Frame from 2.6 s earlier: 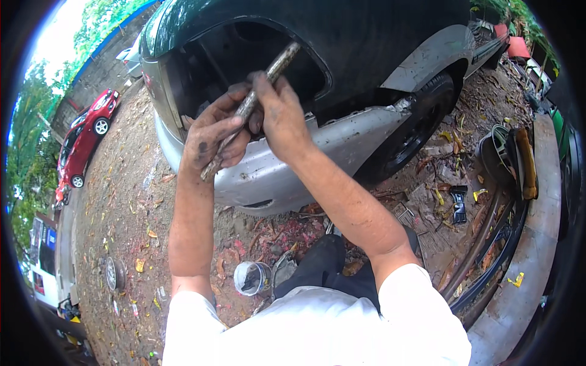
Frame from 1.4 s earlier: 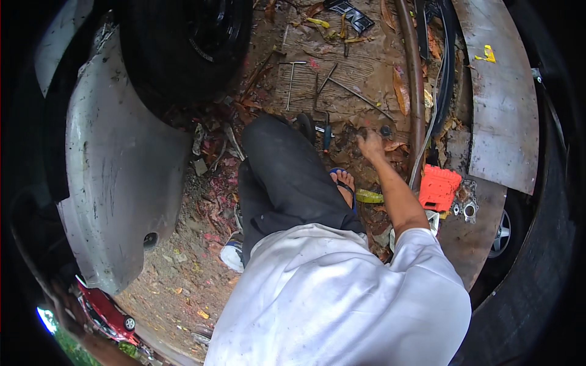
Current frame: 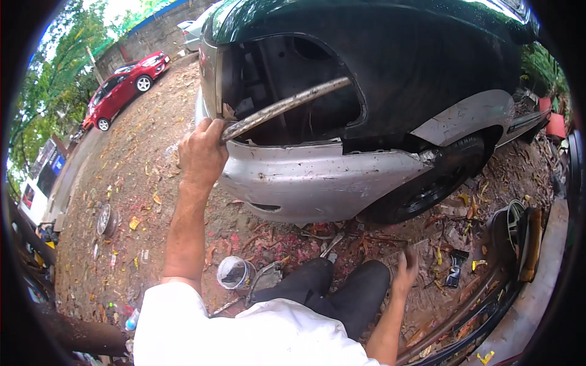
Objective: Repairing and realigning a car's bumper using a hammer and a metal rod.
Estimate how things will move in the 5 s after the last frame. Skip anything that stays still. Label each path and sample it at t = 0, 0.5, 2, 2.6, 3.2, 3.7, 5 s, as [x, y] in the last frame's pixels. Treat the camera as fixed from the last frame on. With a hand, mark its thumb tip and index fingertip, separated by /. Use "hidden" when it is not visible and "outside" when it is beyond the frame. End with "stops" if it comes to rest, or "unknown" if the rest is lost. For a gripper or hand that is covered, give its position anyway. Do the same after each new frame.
long metal rod: [284, 105] [269, 132] [290, 114] [281, 101] [282, 97] [276, 111] [264, 94]
left hand: [218, 140]/[221, 128] [200, 172]/[200, 164] [213, 136]/[229, 139] [206, 120]/[227, 130] [198, 116]/[224, 123] [196, 141]/[231, 115] [244, 149]/[237, 140]
right hand: [398, 259]/[404, 252] [299, 110]/[285, 118] [315, 86]/[308, 95] [311, 70]/[306, 81] [315, 71]/[307, 82] [311, 83]/[304, 96] [427, 285]/[424, 287]

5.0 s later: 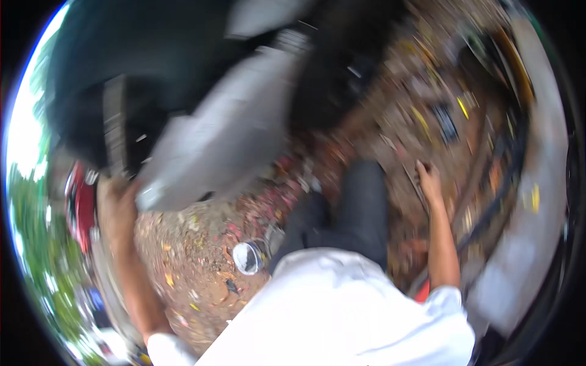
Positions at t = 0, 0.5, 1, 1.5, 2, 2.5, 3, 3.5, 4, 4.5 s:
long metal rod: [114, 133] [98, 138] [123, 135] [126, 134] [126, 133] [127, 131] [126, 132] [128, 132] [127, 129] [126, 122]
bent flat metal bar with blue handle: hidden [382, 187] [376, 164] [356, 104] [286, 87] [293, 73] [277, 69] [264, 65] [252, 62] [245, 66]
left hand: [135, 184]/[131, 179] [118, 174]/[117, 173] [138, 179]/[133, 172] [134, 182]/[131, 174] [134, 181]/[132, 174] [136, 182]/[133, 174] [132, 182]/[131, 177] [135, 181]/[133, 172] [134, 173]/[131, 168] [130, 161]/[130, 157]
right hand: [417, 160]/[417, 162] [396, 230]/[403, 228] [386, 199]/[387, 207] [371, 147]/[365, 138] [278, 135]/[279, 134] [259, 119]/[254, 115] [261, 108]/[269, 105] [267, 110]/[280, 108] [252, 121]/[266, 115] [265, 106]/[284, 115]

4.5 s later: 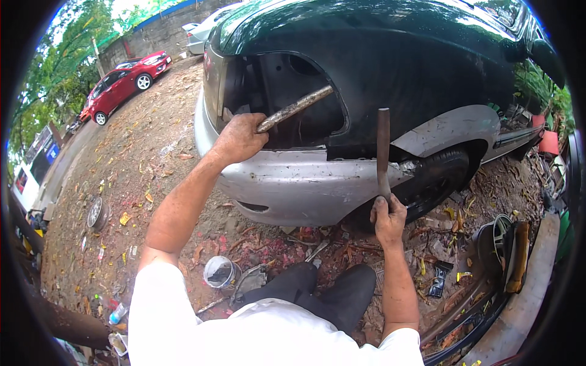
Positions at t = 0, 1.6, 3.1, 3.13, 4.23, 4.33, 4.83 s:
long metal rod: [288, 112] [284, 262] [291, 259] [293, 259] [291, 280] [289, 287] [292, 285]
bent flat metal bar with blue handle: [383, 165] hidden [369, 316] [369, 316] [369, 316] [369, 316] hidden
left hand: [262, 136]/[261, 133] [252, 279]/[253, 276] [271, 265]/[268, 258] [271, 264]/[268, 257] [259, 289]/[254, 283] [243, 299]/[241, 290] [164, 290]/[185, 272]
right hand: [377, 197]/[376, 208] [363, 333]/[370, 334] [376, 325]/[398, 322] [373, 329]/[396, 324] outside outside [287, 270]/[264, 278]

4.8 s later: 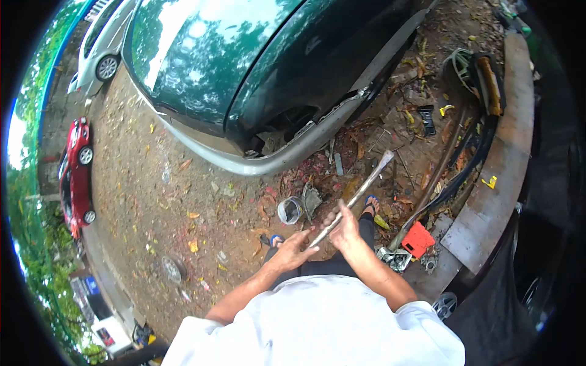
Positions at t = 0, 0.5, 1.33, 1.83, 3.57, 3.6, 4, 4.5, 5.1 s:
long metal rod: [350, 203] [317, 257] [322, 266] [261, 294] [185, 255] [185, 255] [185, 257] [196, 280] [223, 309]
left hand: [311, 249]/[307, 234] [228, 275]/[231, 275] [197, 227]/[201, 230] [181, 176]/[193, 171] [171, 180]/[182, 176] [170, 184]/[181, 180] [192, 207]/[201, 208] [186, 212]/[192, 215] [173, 280]/[176, 277]
right hand: [344, 200]/[338, 209] [319, 251]/[310, 259] [315, 262]/[312, 271] [256, 283]/[252, 282] [180, 252]/[174, 249] [180, 252]/[174, 249] [179, 255]/[174, 254] [192, 277]/[185, 277] [217, 307]/[212, 307]

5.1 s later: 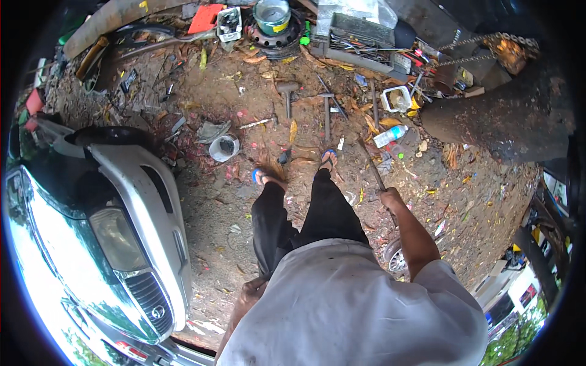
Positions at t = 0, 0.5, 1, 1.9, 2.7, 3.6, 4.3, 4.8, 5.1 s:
long metal rod: [379, 181] [347, 168] [323, 155] [257, 207] [243, 211] [257, 194] [249, 203] stops
ball-peen hammer with wooden handle: [375, 102] [375, 102] [375, 102] [375, 102] [380, 101] [354, 82] [295, 70] [288, 67] [298, 49]
left hand: [266, 280]/[271, 275] [241, 268]/[245, 266] [273, 197]/[279, 201] [266, 217]/[265, 220] [247, 234]/[256, 238] [267, 207]/[262, 209] [262, 220]/[258, 219] stops
right hand: [378, 191]/[383, 199] [349, 181]/[353, 189] [324, 168]/[329, 175] [334, 130]/[340, 131] [375, 112]/[382, 115] [346, 79]/[348, 79] [286, 64]/[287, 68] [277, 61]/[280, 65] [285, 47]/[285, 53]

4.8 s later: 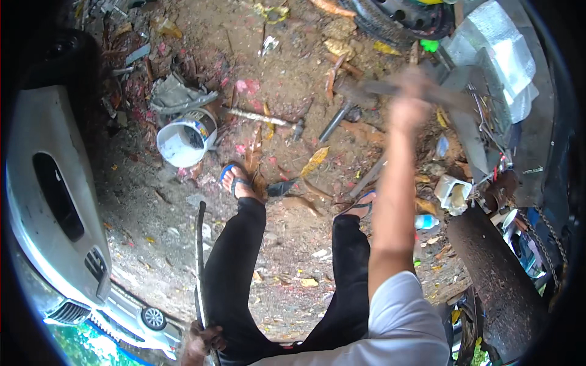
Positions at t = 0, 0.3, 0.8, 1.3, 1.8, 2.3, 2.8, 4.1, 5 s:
long metal rod: [200, 284] [202, 286] [201, 291] outside hidden hidden hidden hidden hidden
ball-peen hammer with wooden handle: [426, 93] [482, 91] [416, 86] [430, 185] [395, 349] hidden hidden hidden hidden
left hand: [219, 329]/[213, 331] [218, 329]/[212, 330] [221, 328]/[216, 329] outside unknown
right hand: [428, 68]/[419, 76] [475, 67]/[457, 71] [394, 82]/[388, 90] [405, 260]/[416, 252] [384, 330]/[398, 318] unknown

